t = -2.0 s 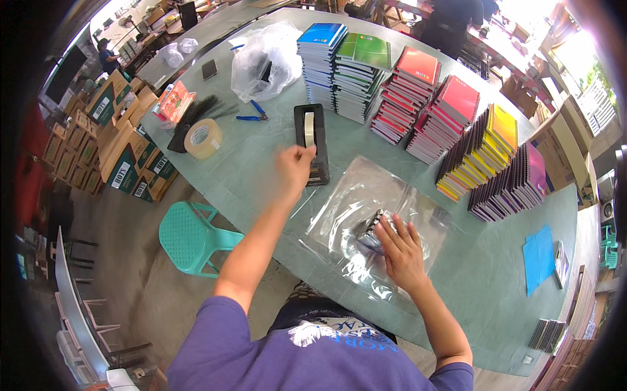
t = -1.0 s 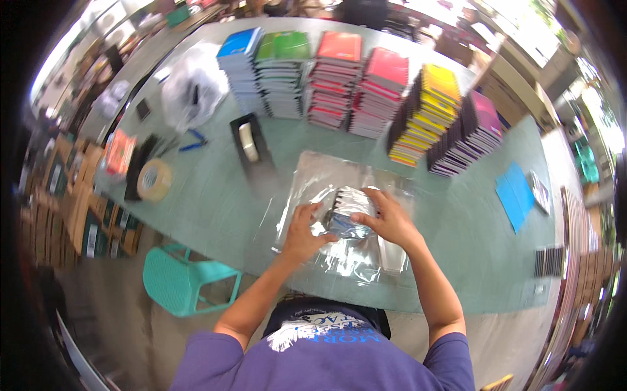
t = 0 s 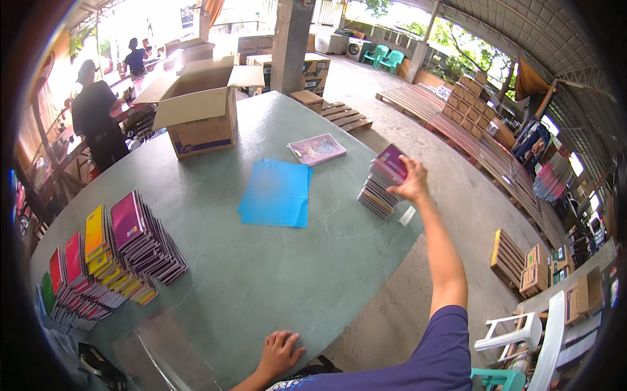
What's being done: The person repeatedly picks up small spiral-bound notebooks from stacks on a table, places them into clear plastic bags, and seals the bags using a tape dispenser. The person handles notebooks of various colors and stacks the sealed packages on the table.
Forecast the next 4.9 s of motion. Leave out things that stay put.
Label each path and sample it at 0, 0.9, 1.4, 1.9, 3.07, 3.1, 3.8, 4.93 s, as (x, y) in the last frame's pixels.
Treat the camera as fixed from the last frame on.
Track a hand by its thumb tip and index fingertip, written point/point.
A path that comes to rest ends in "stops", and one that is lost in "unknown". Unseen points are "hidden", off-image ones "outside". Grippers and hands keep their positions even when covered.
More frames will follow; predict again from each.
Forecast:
bundle of assorted-color spiral notebooks: hidden hidden hidden (97, 344) (117, 350) (119, 349) (131, 348) (188, 342)
left hand: (301, 351)/(296, 337) (68, 321)/(58, 309) (46, 311)/(44, 306) (67, 335)/(58, 324) (61, 286)/(55, 274) (58, 287)/(53, 276) (68, 314)/(66, 307) (107, 301)/(103, 291)
right hand: (384, 193)/(398, 158) (285, 223)/(271, 199) (95, 359)/(88, 348) (95, 342)/(98, 340) (115, 354)/(118, 343) (116, 348)/(120, 341) (128, 324)/(122, 329) (196, 314)/(179, 324)

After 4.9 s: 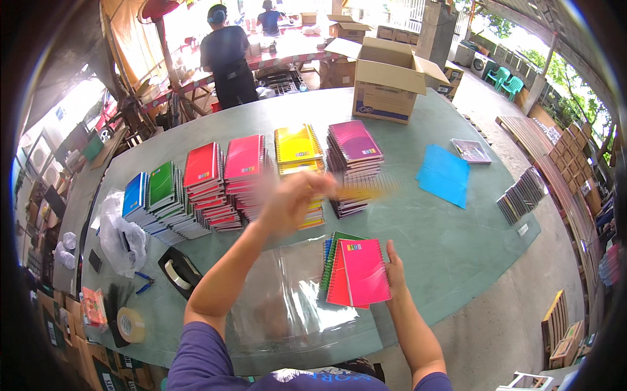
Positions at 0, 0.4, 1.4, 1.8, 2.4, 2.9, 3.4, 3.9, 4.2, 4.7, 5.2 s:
bundle of assorted-color spiral notebooks: (359, 272) (371, 272) (376, 276) (333, 287) (302, 304) (276, 302) (284, 314) (307, 311) (302, 298) (296, 297) (295, 297)
left hand: (319, 203)/(328, 189) (353, 171)/(363, 158) (364, 204)/(373, 196) (313, 294)/(321, 287) (294, 331)/(283, 301) (286, 322)/(256, 286) (291, 325)/(268, 300) (307, 322)/(286, 300) (307, 321)/(283, 293) (305, 308)/(291, 293) (302, 308)/(288, 292)
right hand: (387, 244)/(356, 253) (386, 265)/(371, 266) (395, 255)/(376, 258) (350, 257)/(329, 265) (296, 282)/(295, 279) (282, 324)/(292, 274) (280, 335)/(283, 295) (305, 320)/(307, 292) (299, 319)/(307, 287) (344, 282)/(343, 270) (350, 284)/(354, 273)

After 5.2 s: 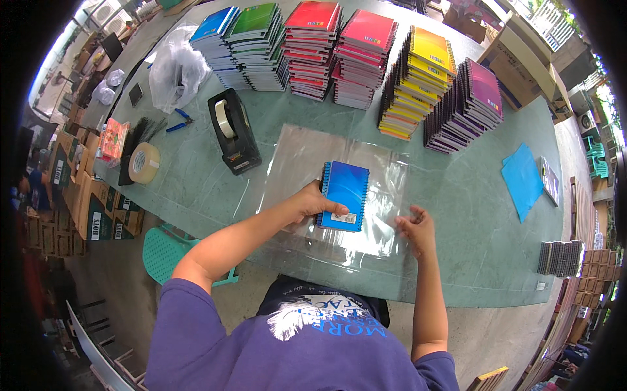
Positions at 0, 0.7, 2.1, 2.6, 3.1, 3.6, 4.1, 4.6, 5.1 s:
left hand: (347, 212)/(338, 188) (344, 207)/(328, 173) (345, 174)/(340, 159) (364, 164)/(374, 157) (302, 173)/(300, 160) (303, 150)/(306, 126) (340, 166)/(344, 157) (305, 195)/(304, 195) (342, 216)/(334, 212)
right hand: (401, 216)/(409, 208) (400, 215)/(400, 214) (336, 215)/(342, 216) (331, 222)/(337, 204) (334, 219)/(338, 187) (346, 214)/(345, 192) (338, 222)/(340, 192) (341, 223)/(341, 186) (338, 225)/(338, 179)

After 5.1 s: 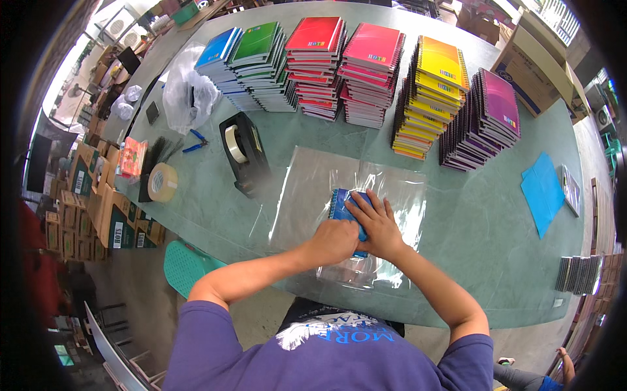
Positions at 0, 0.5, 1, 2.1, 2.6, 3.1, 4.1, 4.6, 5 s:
left hand: (354, 239)/(346, 235) (356, 241)/(348, 233) (235, 168)/(238, 176) (265, 193)/(261, 194) (342, 217)/(326, 200) (351, 260)/(350, 205) (339, 241)/(339, 226) (341, 237)/(344, 224) (329, 248)/(341, 236)
right hand: (350, 248)/(350, 203) (364, 187)/(362, 160) (364, 238)/(364, 229) (358, 237)/(367, 189) (362, 227)/(390, 190) (347, 255)/(368, 213) (360, 252)/(359, 233) (365, 229)/(358, 220) (352, 249)/(357, 241)

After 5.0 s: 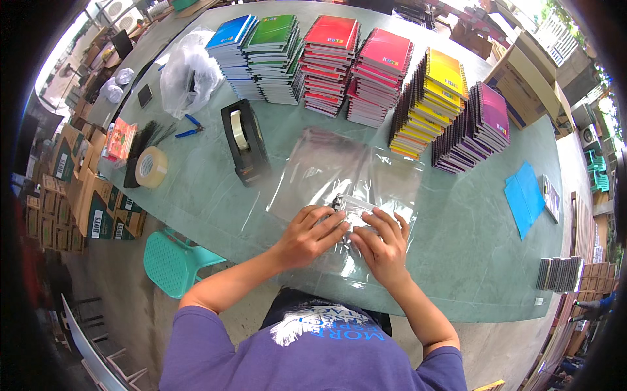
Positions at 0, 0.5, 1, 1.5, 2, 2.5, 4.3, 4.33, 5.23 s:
bundle of assorted-color spiral notebooks: (355, 219) (351, 215) (351, 217) (348, 219) (352, 217) (362, 210) (344, 208) stops
clear plastic wrapping sheet: (355, 219) (351, 215) (351, 217) (348, 219) (352, 217) (362, 210) (344, 208) stops
left hand: (332, 239)/(345, 226) (245, 146)/(248, 158) (318, 225)/(321, 233) (349, 265)/(337, 271) outside (359, 222)/(351, 188) (340, 193)/(350, 181) (339, 194)/(348, 181) (343, 225)/(350, 184)
right hand: (354, 240)/(359, 231) (354, 231)/(357, 233) (353, 229)/(355, 206) (356, 223)/(356, 197) (360, 213)/(362, 183) (360, 226)/(375, 196) (356, 236)/(347, 217) (355, 235)/(346, 217) (348, 227)/(359, 211)

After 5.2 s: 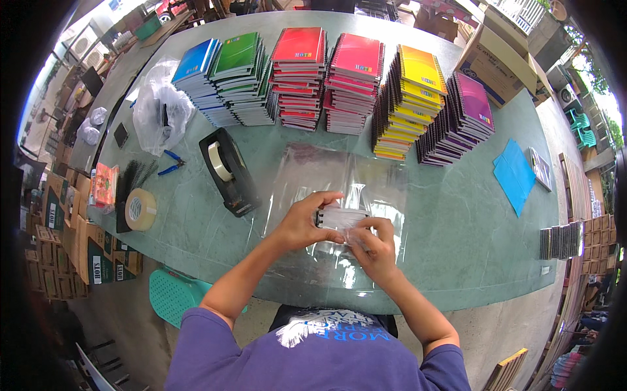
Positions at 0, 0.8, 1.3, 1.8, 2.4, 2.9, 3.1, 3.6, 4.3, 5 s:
bundle of assorted-color spiral notebooks: (342, 222) (342, 230) (340, 228) (339, 229) (337, 227) (337, 222) (337, 221) (342, 224) (472, 267) (580, 229)
clear plastic wrapping sheet: (342, 222) (342, 230) (340, 228) (339, 229) (337, 227) (337, 222) (337, 221) (342, 224) (472, 267) (580, 229)
left hand: (340, 243)/(340, 201) (329, 251)/(336, 238) (235, 200)/(234, 198) (247, 228)/(251, 229) (230, 194)/(228, 200) (237, 215)/(236, 221) (319, 233)/(321, 240) (332, 240)/(313, 222) (539, 383)/(525, 389) unknown
right hand: (346, 243)/(354, 226) (356, 252)/(348, 229) (350, 237)/(328, 220) (344, 234)/(331, 213) (337, 226)/(339, 192) (345, 207)/(333, 202) (346, 206)/(332, 203) (347, 219)/(344, 208) (462, 290)/(490, 259) (574, 239)/(586, 231)

